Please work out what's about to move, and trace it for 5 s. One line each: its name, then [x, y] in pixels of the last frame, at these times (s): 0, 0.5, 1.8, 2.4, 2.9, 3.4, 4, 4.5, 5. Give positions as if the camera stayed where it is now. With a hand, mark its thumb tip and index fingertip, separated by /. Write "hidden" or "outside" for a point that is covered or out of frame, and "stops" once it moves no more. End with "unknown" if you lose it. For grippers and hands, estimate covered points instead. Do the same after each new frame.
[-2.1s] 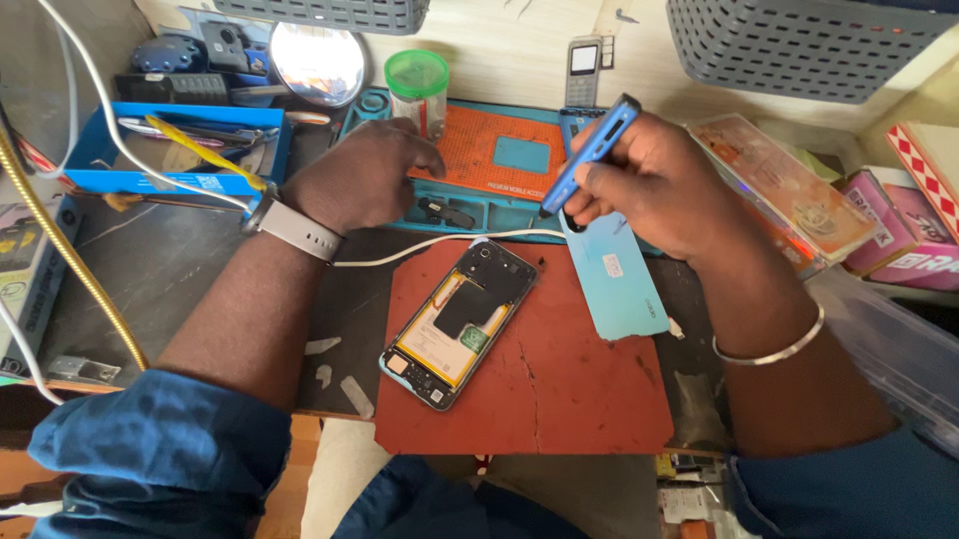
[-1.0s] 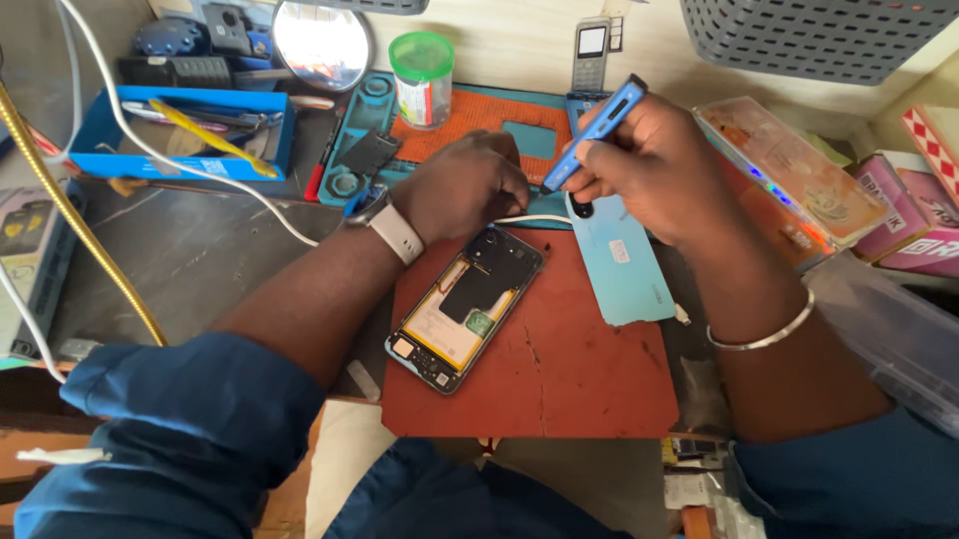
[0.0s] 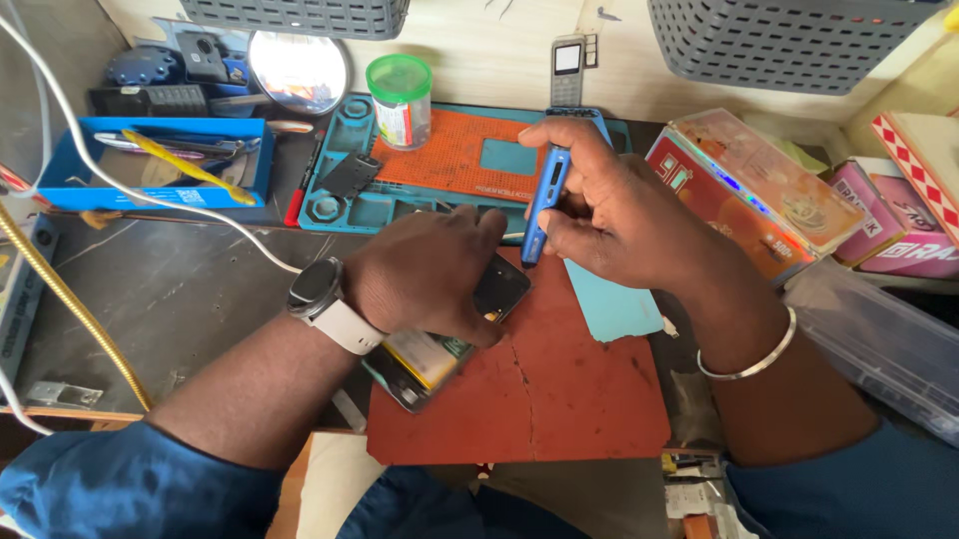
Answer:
blue pen-shaped light tool: [545, 202] [568, 213] [553, 236] [551, 239] [551, 240] [551, 234] [551, 241] [547, 242] [585, 188]
opened smartphone with exposed battery: [444, 335] [447, 314] [446, 308] stops
light blue phone back cover: [610, 290] [610, 290] [610, 290] [610, 290] [610, 290] [610, 290] [540, 222] [485, 104] [490, 135]
white charging cable: [294, 269] [294, 269] [294, 269] [294, 269] [282, 277] [189, 258] [187, 336] stops
left hand: [498, 343]/[482, 246] [483, 327]/[484, 253] [484, 314]/[480, 253] [473, 248]/[470, 228] [494, 239]/[485, 230] [353, 123]/[318, 122] [532, 209]/[526, 145] [444, 128]/[430, 121] [486, 226]/[491, 211]
right hand: [548, 219]/[533, 136] [562, 237]/[560, 145] [553, 256]/[543, 191] [556, 257]/[545, 191] [552, 257]/[535, 188] [554, 252]/[542, 189] [556, 262]/[541, 189] [550, 259]/[533, 193] [581, 203]/[592, 132]

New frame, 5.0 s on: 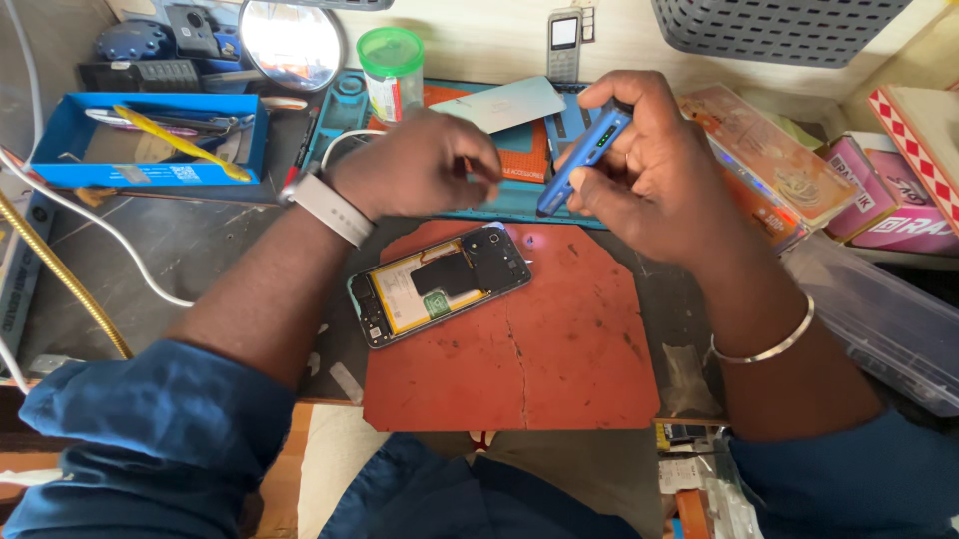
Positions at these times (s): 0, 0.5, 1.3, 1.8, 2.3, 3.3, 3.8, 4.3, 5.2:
blue pen-shaped light tool: [584, 159] [555, 199] [558, 184] [540, 193] [522, 201] [524, 198] [526, 199] [541, 181] [530, 185]
left hand: [486, 200]/[491, 186] [493, 214]/[486, 195] [489, 211]/[491, 195] [490, 218]/[486, 205] [486, 218]/[485, 206] [486, 216]/[484, 208] [486, 212]/[486, 205] [485, 233]/[492, 213] [484, 230]/[486, 221]
right hand: [580, 175]/[591, 103] [560, 214]/[548, 142] [558, 199]/[559, 129] [543, 210]/[539, 141] [528, 220]/[513, 142] [528, 220]/[518, 122] [528, 220]/[521, 121] [542, 199]/[549, 101] [537, 203]/[531, 119]

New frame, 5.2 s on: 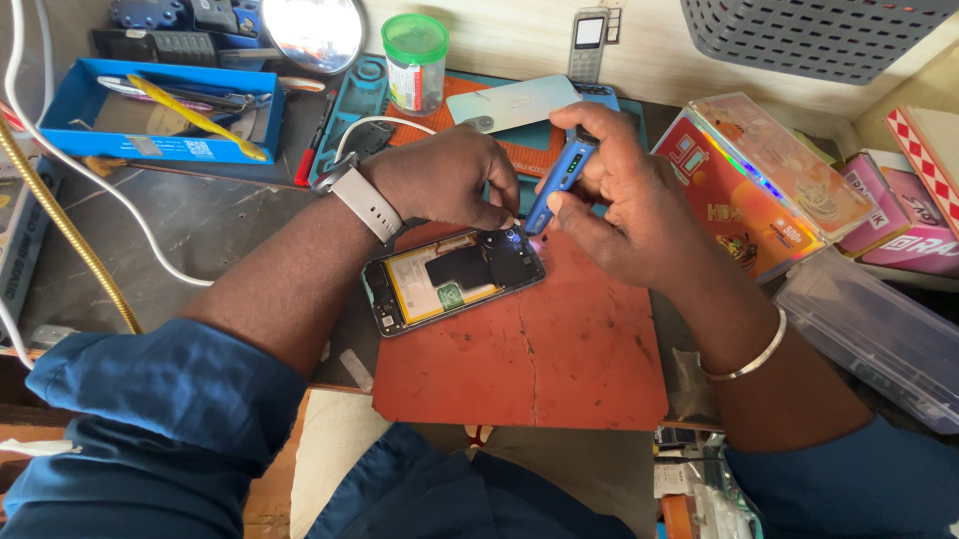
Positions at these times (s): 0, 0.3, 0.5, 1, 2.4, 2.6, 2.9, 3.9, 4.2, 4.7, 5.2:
blue pen-shaped light tool: [559, 183] [559, 185] [559, 184] [558, 184] [555, 184] [553, 185] [551, 187] [552, 195] [554, 195] [580, 163] [578, 169]
left hand: [505, 225]/[507, 216] [503, 227]/[508, 217] [505, 225]/[509, 215] [508, 226]/[510, 217] [502, 235]/[514, 224] [503, 236]/[513, 223] [501, 226]/[517, 222] [496, 226]/[520, 233] [498, 229]/[520, 234] [511, 243]/[522, 216] [516, 200]/[516, 192]
right hand: [564, 201]/[566, 115] [561, 203]/[563, 116] [563, 201]/[566, 117] [560, 202]/[564, 114] [551, 198]/[569, 108] [553, 201]/[564, 115] [551, 204]/[562, 116] [551, 219]/[554, 124] [553, 217]/[558, 122] [580, 182]/[608, 82] [578, 184]/[596, 95]

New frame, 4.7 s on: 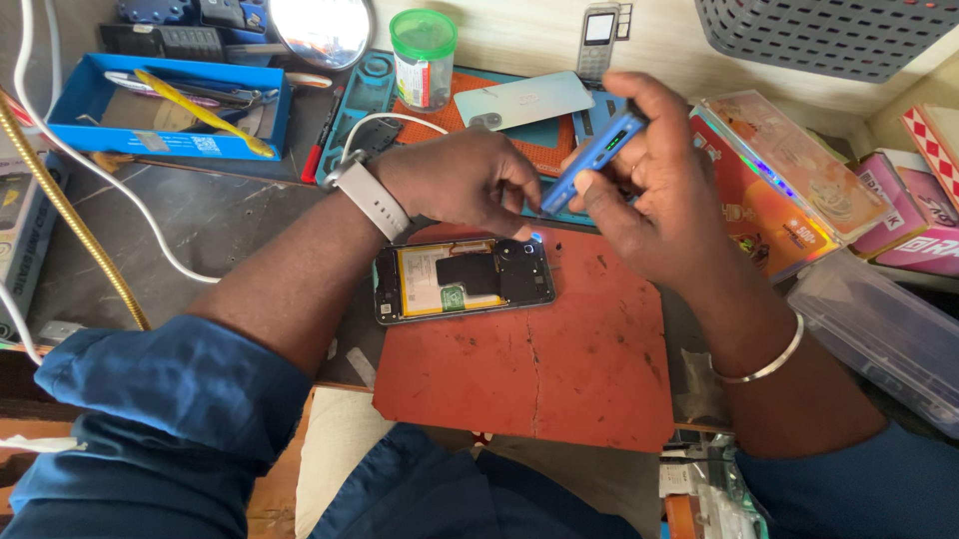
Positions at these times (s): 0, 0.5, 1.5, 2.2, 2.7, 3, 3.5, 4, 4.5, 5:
blue pen-shaped light tool: [592, 159] [589, 164] [569, 183] [570, 184] [572, 183] [578, 174] [580, 168] [565, 176] [560, 171] [555, 164]
left hand: [519, 239]/[530, 212] [525, 196]/[525, 187] [520, 198]/[522, 189] [518, 176]/[521, 168] [517, 179]/[522, 173] [515, 178]/[523, 173] [506, 197]/[519, 187] [507, 200]/[515, 192] [504, 199]/[517, 193] [505, 200]/[522, 198]
right hand: [591, 178]/[622, 76] [589, 180]/[609, 89] [564, 200]/[569, 115] [568, 200]/[575, 115] [571, 200]/[578, 112] [584, 195]/[592, 108] [576, 186]/[596, 94] [564, 194]/[576, 110] [558, 194]/[578, 100] [549, 184]/[555, 144]

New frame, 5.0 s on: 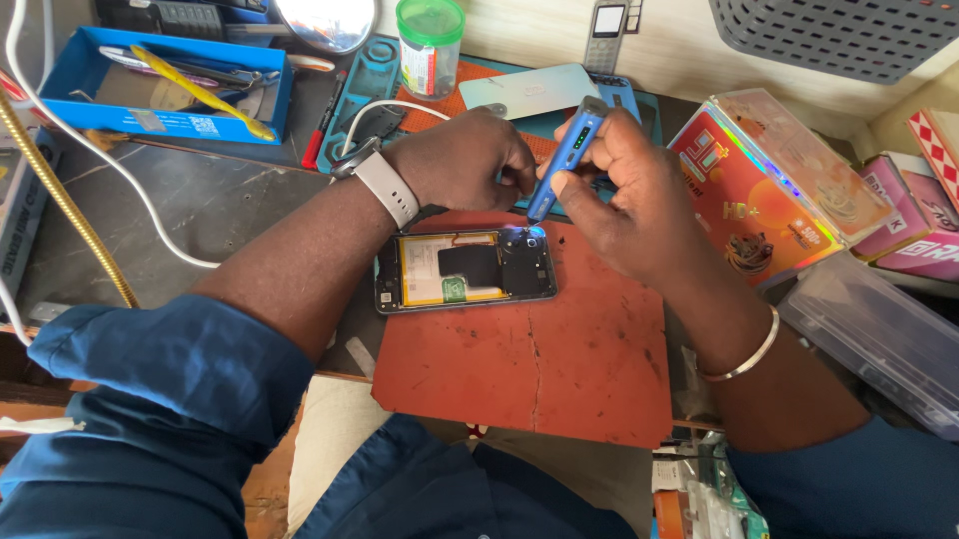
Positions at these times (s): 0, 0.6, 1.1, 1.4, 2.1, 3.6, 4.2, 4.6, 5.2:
blue pen-shaped light tool: [565, 162] [566, 166] [584, 158] [557, 174] [546, 177] [580, 153] [549, 191] [545, 197] [543, 201]
left hand: [511, 197]/[527, 195] [521, 195]/[528, 189] [510, 213]/[527, 210] [501, 211]/[516, 204] [513, 217]/[529, 205] [503, 212]/[523, 208] stops
right hand: [558, 182]/[565, 141] [558, 185]/[566, 148] [575, 177]/[593, 133] [551, 194]/[564, 147] [536, 194]/[549, 146] [568, 172]/[592, 131] [543, 210]/[546, 164] [541, 217]/[542, 170] [537, 220]/[539, 169]

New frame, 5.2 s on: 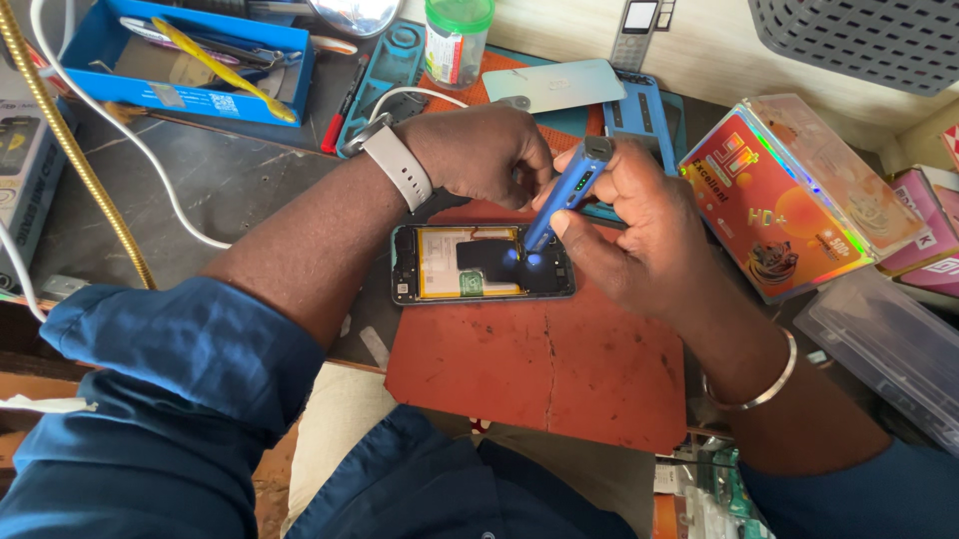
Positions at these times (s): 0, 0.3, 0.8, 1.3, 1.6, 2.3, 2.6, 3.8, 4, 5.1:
blue pen-shaped light tool: [568, 196] [569, 197] [570, 195] [572, 209] [569, 214] [570, 225] [573, 224] [576, 220] [598, 204] [609, 225]
right hand: [560, 216]/[566, 163] [561, 218]/[570, 166] [562, 217]/[571, 164] [569, 231]/[573, 176] [567, 233]/[570, 187] [565, 249]/[562, 205] [568, 251]/[562, 202] [570, 247]/[568, 199] [591, 232]/[595, 184] [607, 250]/[604, 215]

